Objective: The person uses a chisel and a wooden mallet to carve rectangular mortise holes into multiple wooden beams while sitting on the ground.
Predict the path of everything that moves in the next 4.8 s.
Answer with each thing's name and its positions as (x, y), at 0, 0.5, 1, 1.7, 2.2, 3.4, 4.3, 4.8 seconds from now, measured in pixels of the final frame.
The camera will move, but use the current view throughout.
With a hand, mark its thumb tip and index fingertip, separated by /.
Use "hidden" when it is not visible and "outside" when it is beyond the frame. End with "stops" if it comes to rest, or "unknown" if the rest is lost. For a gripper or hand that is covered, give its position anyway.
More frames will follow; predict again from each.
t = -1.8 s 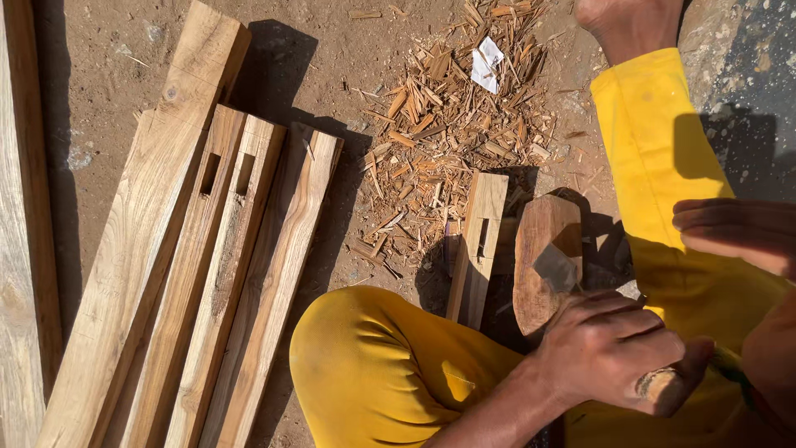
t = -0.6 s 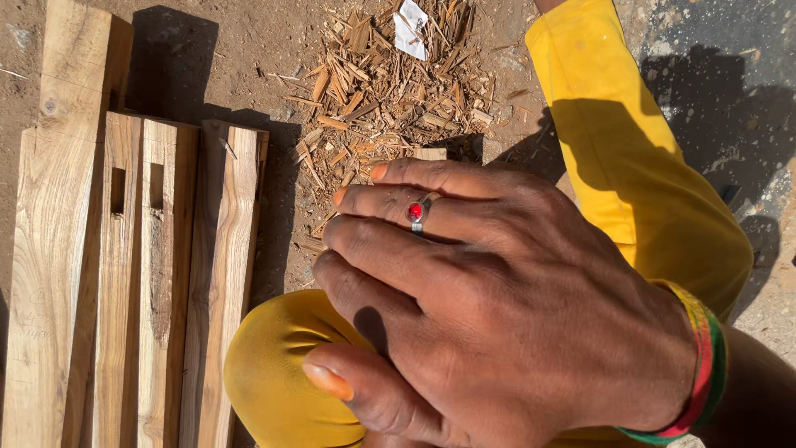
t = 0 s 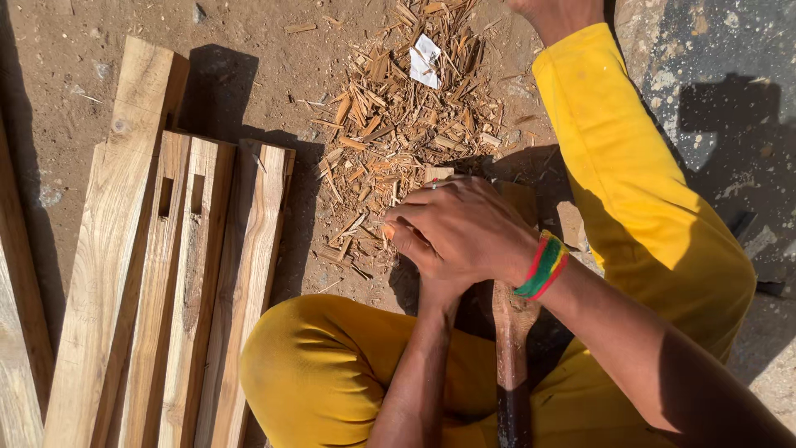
wood-handled steel chisel: hidden (370, 286) (416, 264) hidden hidden (466, 252) (512, 272) (502, 264)
left hand: (488, 211)/(485, 231) (404, 233)/(407, 268) (447, 218)/(442, 257) (438, 222)/(454, 239) (438, 221)/(466, 199) (495, 208)/(483, 239) (582, 272)/(559, 287) (570, 258)/(557, 270)
right hand: (398, 237)/(395, 225) (602, 215)/(557, 215) (528, 306)/(504, 255) (332, 313)/(376, 275) (400, 307)/(390, 266) (610, 236)/(584, 226) (661, 245)/(647, 233) (584, 256)/(582, 235)

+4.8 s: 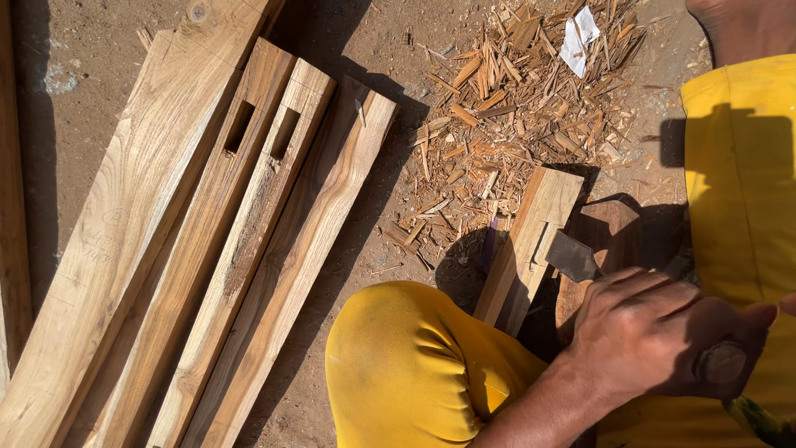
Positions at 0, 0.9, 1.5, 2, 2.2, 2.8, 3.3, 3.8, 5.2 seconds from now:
wood-handled steel chisel: (628, 300) (612, 295) (600, 291) (604, 274) (606, 267) (619, 295) (608, 285) hidden (655, 316)
left hand: (738, 322)/(706, 326) (649, 278)/(634, 268) (674, 262)/(650, 240) (670, 259)/(662, 244) (656, 245)/(630, 272) (729, 313)/(682, 334) (688, 294)/(653, 316) (647, 280)/(631, 269) (747, 351)/(738, 339)
right hand: (753, 323)/(749, 297) (570, 316)/(543, 263) (527, 300)/(537, 267) (595, 252)/(604, 242) outside/(747, 292) (752, 320)/(747, 307) (708, 348)/(693, 313) (576, 289)/(539, 239) unknown

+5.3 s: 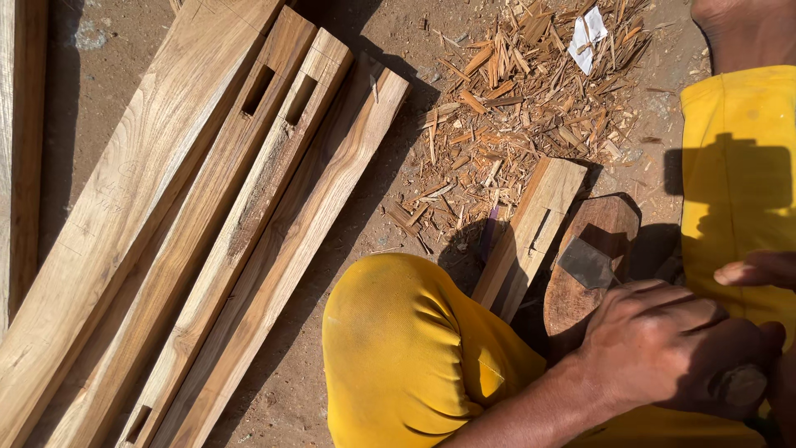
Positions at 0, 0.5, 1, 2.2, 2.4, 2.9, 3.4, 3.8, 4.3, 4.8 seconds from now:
wood-handled steel chisel: (647, 314) (669, 322) (634, 293) hidden hidden hidden hidden hidden (537, 245) hidden
left hand: (737, 342)/(722, 335) (769, 429)/(788, 410) (766, 355)/(744, 352) (711, 312)/(675, 315) (596, 268)/(593, 274) (578, 242)/(599, 233) (618, 252)/(599, 222) (625, 249)/(614, 215) (616, 214)/(583, 253) (626, 255)/(625, 229)
right hand: (775, 257)/(729, 249) (592, 253)/(554, 221) (658, 250)/(642, 211) (553, 320)/(534, 267) (509, 298)/(535, 283) (538, 258)/(571, 274) (546, 232)/(572, 252) (535, 232)/(570, 253) outside/(768, 227) (649, 293)/(596, 242)

